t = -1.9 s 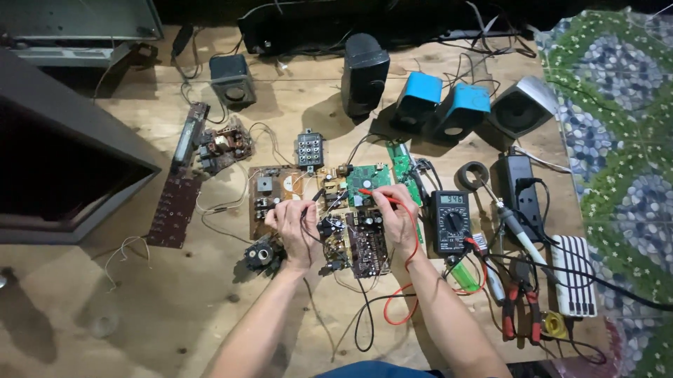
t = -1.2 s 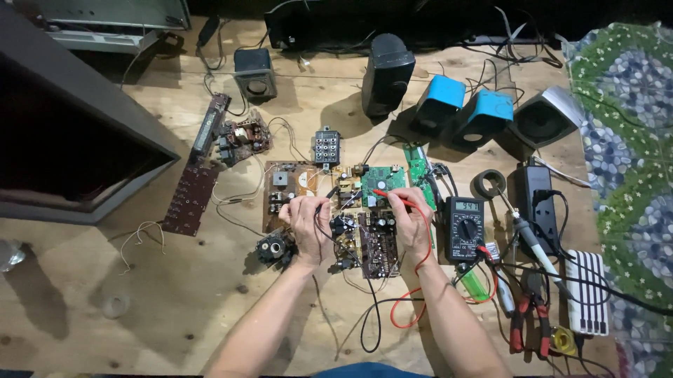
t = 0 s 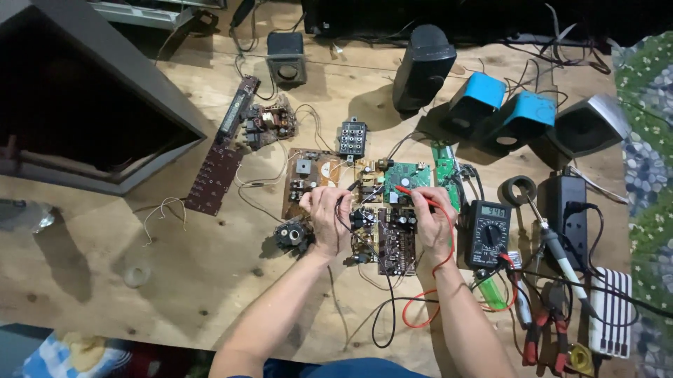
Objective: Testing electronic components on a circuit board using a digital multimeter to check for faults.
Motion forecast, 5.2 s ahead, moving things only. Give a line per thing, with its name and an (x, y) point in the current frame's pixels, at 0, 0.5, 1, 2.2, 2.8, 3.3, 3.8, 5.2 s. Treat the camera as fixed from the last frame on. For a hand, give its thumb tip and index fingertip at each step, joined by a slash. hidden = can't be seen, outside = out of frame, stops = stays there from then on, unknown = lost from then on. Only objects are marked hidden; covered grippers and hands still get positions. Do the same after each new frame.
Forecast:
left hand: (349, 195)/(348, 196) (348, 194)/(347, 195) (346, 195)/(345, 197) (352, 189)/(351, 188) stops

